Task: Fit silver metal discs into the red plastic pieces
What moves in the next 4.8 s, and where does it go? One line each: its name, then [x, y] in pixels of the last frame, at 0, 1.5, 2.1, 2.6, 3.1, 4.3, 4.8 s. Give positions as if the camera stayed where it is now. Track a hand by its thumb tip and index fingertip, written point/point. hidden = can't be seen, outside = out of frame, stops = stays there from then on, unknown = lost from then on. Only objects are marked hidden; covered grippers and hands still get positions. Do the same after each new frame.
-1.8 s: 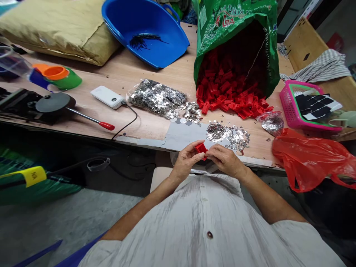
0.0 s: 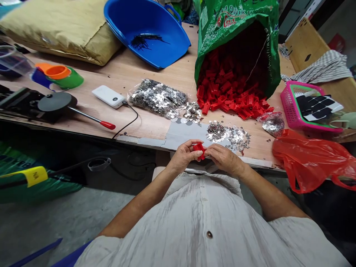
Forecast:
red plastic piece: [199, 151] [198, 148] [199, 148] [201, 152] [201, 153] [200, 158] [199, 159]
left hand: [203, 153]/[202, 143] [203, 154]/[206, 145] [203, 154]/[204, 147] [199, 146]/[198, 150] [198, 147]/[200, 149] [196, 153]/[200, 153] [197, 154]/[199, 153]
right hand: [209, 156]/[202, 158] [210, 153]/[205, 152] [208, 153]/[204, 153] [207, 157]/[201, 146] [210, 153]/[201, 150] [206, 156]/[203, 158] [204, 157]/[204, 159]

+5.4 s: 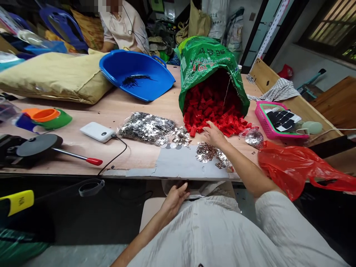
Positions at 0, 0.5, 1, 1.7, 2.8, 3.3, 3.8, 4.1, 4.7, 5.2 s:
red plastic piece: hidden [191, 153] [189, 176] [191, 174] [191, 176] [195, 182] [196, 186] [192, 180] [191, 177] [193, 171]
small yellow-handled metal tool: [204, 166] [205, 159] hidden hidden [208, 173] [209, 175] [209, 178] [216, 167] [213, 167] [210, 167]
left hand: [187, 185]/[182, 184] [190, 176]/[184, 162] [194, 179]/[191, 169] [196, 178]/[190, 170] [198, 181]/[193, 169] [203, 186]/[199, 175] [201, 193]/[199, 181] [194, 184]/[191, 175] [194, 180]/[191, 172] [194, 173]/[191, 160]
right hand: [206, 135]/[202, 129] [196, 161]/[190, 158] [225, 153]/[223, 153] [221, 154]/[220, 153] [202, 174]/[197, 176] [198, 179]/[204, 176] [202, 189]/[205, 181] [209, 171]/[208, 169] [213, 155]/[214, 155] [204, 168]/[201, 167]

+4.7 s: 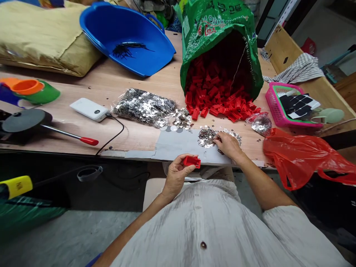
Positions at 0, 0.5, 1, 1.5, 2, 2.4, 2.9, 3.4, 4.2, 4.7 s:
red plastic piece: [192, 162] [194, 156] [195, 157] [190, 156] [191, 156] [191, 156] [191, 156] [192, 161] [189, 171] hidden
red plastic piece: [204, 112] [204, 112] [204, 112] [204, 112] [204, 112] [204, 112] [204, 112] [204, 112] [204, 112] [201, 121]
small yellow-handled metal tool: [216, 153] [213, 153] [210, 160] [204, 158] [201, 158] [200, 159] [198, 158] hidden hidden hidden
left hand: [196, 166]/[192, 157] [195, 158]/[193, 145] [196, 161]/[196, 147] [196, 162]/[196, 152] [197, 162]/[199, 152] [196, 162]/[199, 153] [196, 162]/[198, 154] [188, 154]/[187, 159] [187, 168]/[183, 169] [193, 172]/[193, 165]
right hand: [216, 140]/[216, 141] [207, 154]/[203, 152] [203, 164]/[200, 164] [206, 159]/[199, 154] [203, 159]/[198, 159] [203, 160]/[199, 160] [201, 160]/[198, 160] [199, 165]/[191, 155] [204, 129]/[203, 122] [202, 129]/[198, 125]

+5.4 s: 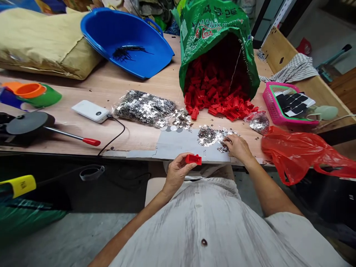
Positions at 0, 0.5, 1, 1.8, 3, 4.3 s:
small yellow-handled metal tool: hidden hidden hidden [230, 140] [217, 150] hidden
right hand: [226, 142]/[224, 141] [226, 143]/[224, 143] [224, 141]/[223, 141] [225, 143]/[224, 143] [208, 154]/[206, 154] [217, 142]/[215, 143]

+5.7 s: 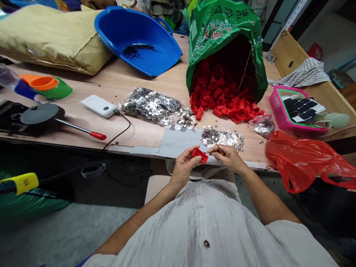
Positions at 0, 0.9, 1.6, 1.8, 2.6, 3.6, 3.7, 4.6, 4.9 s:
red plastic piece: [200, 155] [201, 156] [199, 157] [199, 157] [200, 155] [193, 152] [192, 152] [193, 153] [190, 152]
small yellow-handled metal tool: [218, 151] [219, 157] hidden hidden [214, 159] [205, 155] [205, 156] [200, 156] hidden
left hand: [201, 157]/[199, 147] [203, 159]/[202, 147] [202, 159]/[201, 149] [201, 158]/[201, 148] [200, 155]/[200, 146] [200, 159]/[197, 149] [199, 158]/[199, 149] [199, 158]/[200, 151] [195, 151]/[192, 151]
right hand: [212, 153]/[207, 153] [208, 163]/[207, 161] [205, 165]/[202, 165] [207, 163]/[204, 164] [210, 159]/[207, 159] [206, 158]/[201, 152] [205, 158]/[201, 154] [202, 158]/[199, 157] [206, 158]/[201, 150]

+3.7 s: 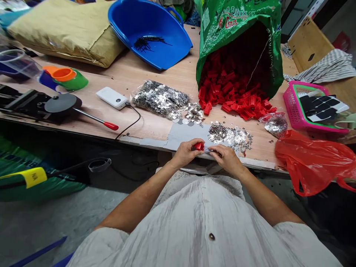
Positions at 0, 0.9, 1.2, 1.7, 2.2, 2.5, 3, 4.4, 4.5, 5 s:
red plastic piece: [199, 147] [199, 147] [197, 146] [203, 154] [204, 155] [197, 162] [195, 164] [193, 162] hidden hidden
left hand: [205, 153]/[205, 144] [205, 153]/[206, 146] [202, 145]/[199, 145] [199, 147]/[202, 149] [200, 148]/[201, 151] [196, 156]/[195, 159] [194, 161]/[195, 159] [194, 162]/[193, 158] [194, 162]/[193, 157] [207, 166]/[207, 163]
right hand: [211, 153]/[207, 149] [208, 153]/[205, 152] [213, 153]/[208, 145] [210, 154]/[203, 148] [210, 153]/[202, 150] [224, 146]/[219, 143] [235, 143]/[232, 142] [236, 129]/[236, 124] [244, 124]/[242, 118] [248, 120]/[244, 119]

